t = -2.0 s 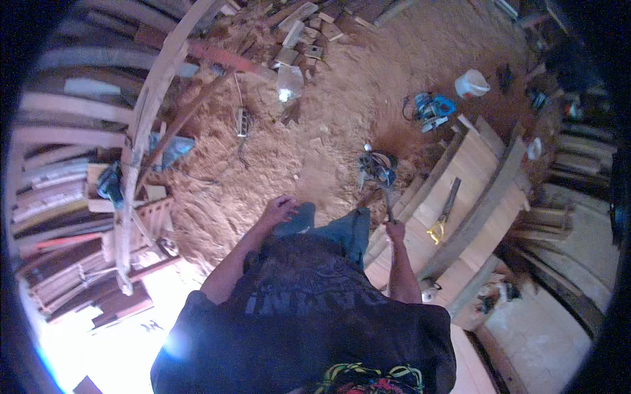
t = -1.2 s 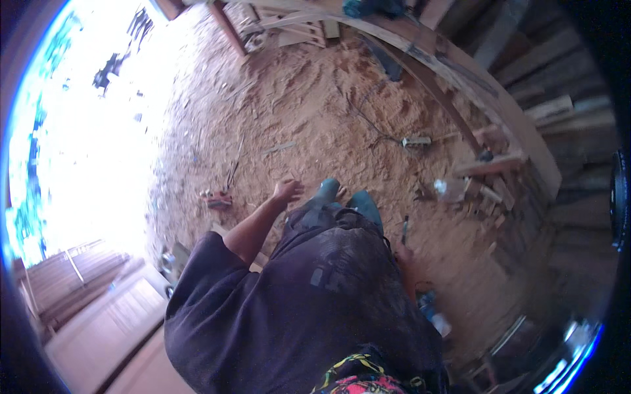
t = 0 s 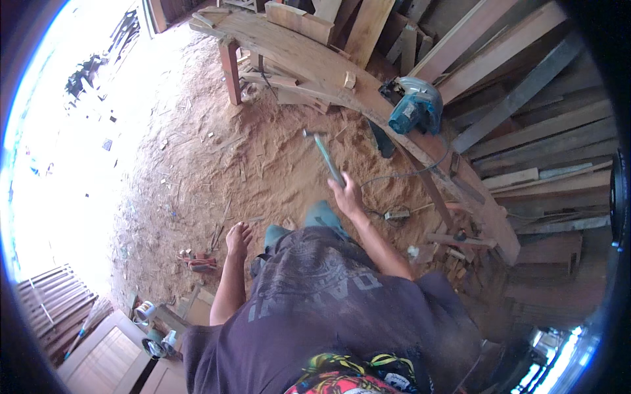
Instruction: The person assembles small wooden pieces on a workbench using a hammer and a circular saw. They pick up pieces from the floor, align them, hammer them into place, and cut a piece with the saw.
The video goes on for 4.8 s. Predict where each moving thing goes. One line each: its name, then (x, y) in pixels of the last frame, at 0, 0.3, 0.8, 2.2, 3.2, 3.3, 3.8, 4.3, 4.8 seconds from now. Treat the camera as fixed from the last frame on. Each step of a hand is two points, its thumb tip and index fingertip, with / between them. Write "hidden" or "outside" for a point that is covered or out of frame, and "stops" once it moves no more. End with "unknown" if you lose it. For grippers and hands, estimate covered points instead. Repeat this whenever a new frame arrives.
hammer with teal handle: (323, 153) (317, 78) (314, 67) hidden hidden hidden hidden hidden (303, 37)
thick short wooden batten: hidden hidden hidden (247, 62) (247, 62) (247, 62) (252, 64) (251, 28) (245, 7)
left hand: (240, 223)/(244, 222) (238, 242)/(239, 242) (198, 194)/(202, 198) (157, 71)/(160, 75) (237, 67)/(237, 67) (245, 69)/(246, 67) (253, 69)/(255, 67) (250, 20)/(252, 24) outside
right hand: (329, 180)/(338, 175) (317, 110)/(328, 105) (319, 98)/(332, 98) (258, 31)/(262, 30) (253, 41)/(260, 42) (251, 39)/(256, 41) (241, 29)/(252, 27) (253, 39)/(251, 47) (258, 30)/(261, 33)

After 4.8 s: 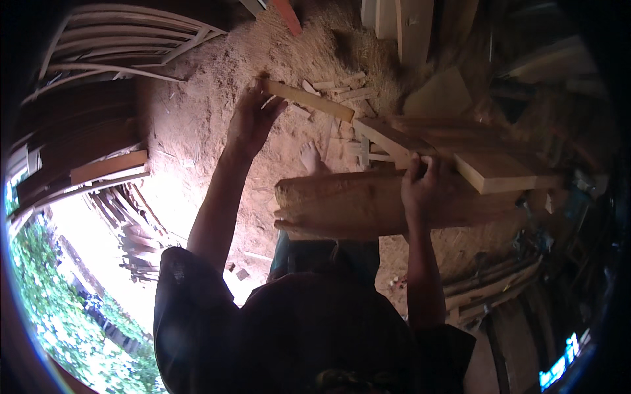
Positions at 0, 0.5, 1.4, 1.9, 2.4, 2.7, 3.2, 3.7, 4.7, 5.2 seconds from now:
thick short wooden batten: (309, 100) (344, 214) hidden hidden hidden hidden hidden hidden hidden (361, 225)
flat yellowish wooden strip: (298, 108) (298, 108) (298, 108) (298, 108) (298, 108) (298, 108) (298, 108) (298, 108) (326, 90) (363, 150)
short wooden offcut block: (316, 95) (316, 95) (316, 95) (316, 95) (306, 99) (305, 107) (304, 111) (300, 119) hidden hidden
left hand: (257, 82)/(268, 76) (295, 199)/(301, 197) (314, 113)/(308, 115) (353, 116)/(345, 111) (314, 95)/(315, 104) (314, 120)/(314, 116) (316, 108)/(315, 118) (314, 119)/(315, 120) (297, 109)/(305, 106) (306, 180)/(321, 164)
right hand: (415, 157)/(424, 160) (415, 158)/(419, 156) (433, 203)/(446, 191) (428, 209)/(436, 204) (427, 225)/(440, 216) (427, 221)/(442, 208) (427, 222)/(444, 205) (429, 222)/(444, 209) (426, 188)/(429, 190) (410, 162)/(417, 158)

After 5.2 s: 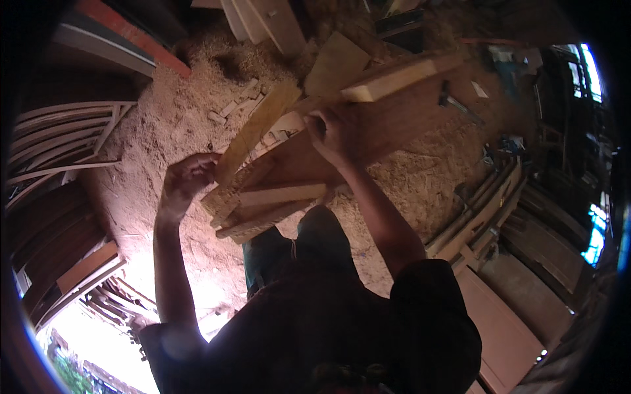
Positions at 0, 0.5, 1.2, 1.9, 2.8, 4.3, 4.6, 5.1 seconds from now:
flat yellowish wooden strip: (256, 133) (369, 209) (478, 170) (455, 73) (449, 60) (430, 76) (431, 76) (428, 70)
left hand: (215, 177)/(221, 158) (344, 235)/(346, 224) (383, 76)/(370, 58) (385, 94)/(377, 75) (456, 94)/(449, 66) (395, 70)/(392, 74) (385, 85)/(381, 89) (381, 78)/(378, 82)
right hand: (307, 121)/(313, 116) (406, 204)/(396, 190) (495, 186)/(494, 181) (461, 79)/(465, 75) (460, 90)/(457, 63) (436, 84)/(430, 77) (431, 79)/(429, 69) (453, 77)/(450, 71)

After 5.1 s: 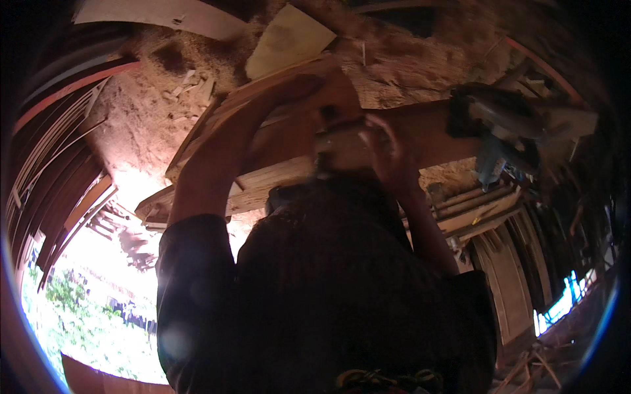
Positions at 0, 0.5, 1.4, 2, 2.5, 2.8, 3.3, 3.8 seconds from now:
small pale wooden wedge: (409, 162) (410, 161) (337, 121) (327, 117) (326, 118) (350, 117) (350, 120) (337, 123)
left hand: (306, 85)/(309, 84) (313, 83)/(318, 84) (322, 86)/(324, 88) (320, 86)/(325, 85) stops
right hand: (365, 134)/(371, 119) (403, 168)/(415, 152) (348, 134)/(333, 114) (328, 127)/(337, 100) (335, 136)/(330, 106) (359, 125)/(356, 103) (356, 133)/(362, 111) (335, 136)/(346, 119)

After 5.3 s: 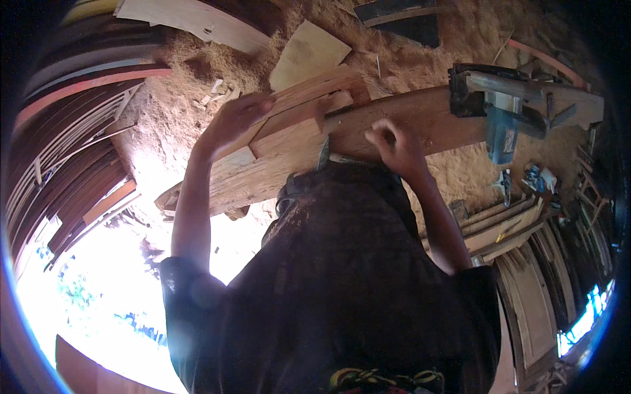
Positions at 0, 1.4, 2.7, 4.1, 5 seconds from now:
hammer with teal handle: (343, 159) (343, 159) (352, 146) (372, 106) (373, 125)
left hand: (269, 108)/(271, 100) (269, 139)/(271, 128) (266, 139)/(255, 124) (271, 139)/(257, 122) (273, 142)/(265, 120)
right hand: (368, 136)/(376, 121) (299, 139)/(289, 119) (374, 180)/(382, 163) (363, 152)/(376, 149) (367, 175)/(372, 172)

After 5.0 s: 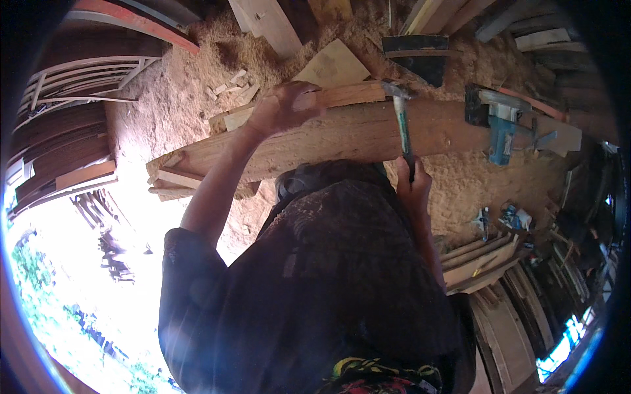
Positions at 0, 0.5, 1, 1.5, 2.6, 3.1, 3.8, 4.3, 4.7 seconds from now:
hammer with teal handle: (401, 123) (361, 121) (368, 112) (382, 73) (339, 64) (346, 65) (338, 56) (436, 32) (413, 58)
left hand: (321, 110)/(317, 90) (320, 109)/(315, 89) (319, 110)/(314, 91) (317, 119)/(315, 95) (319, 121)/(317, 100) (318, 125)/(316, 109) (317, 119)/(315, 109) (316, 118)/(316, 93) (315, 116)/(313, 91)
right hand: (400, 159)/(400, 161) (377, 162)/(388, 158) (381, 151)/(388, 150) (409, 97)/(413, 91) (367, 69)/(362, 60) (365, 69)/(361, 63) (356, 66)/(356, 58) (429, 83)/(432, 69) (427, 98)/(431, 84)

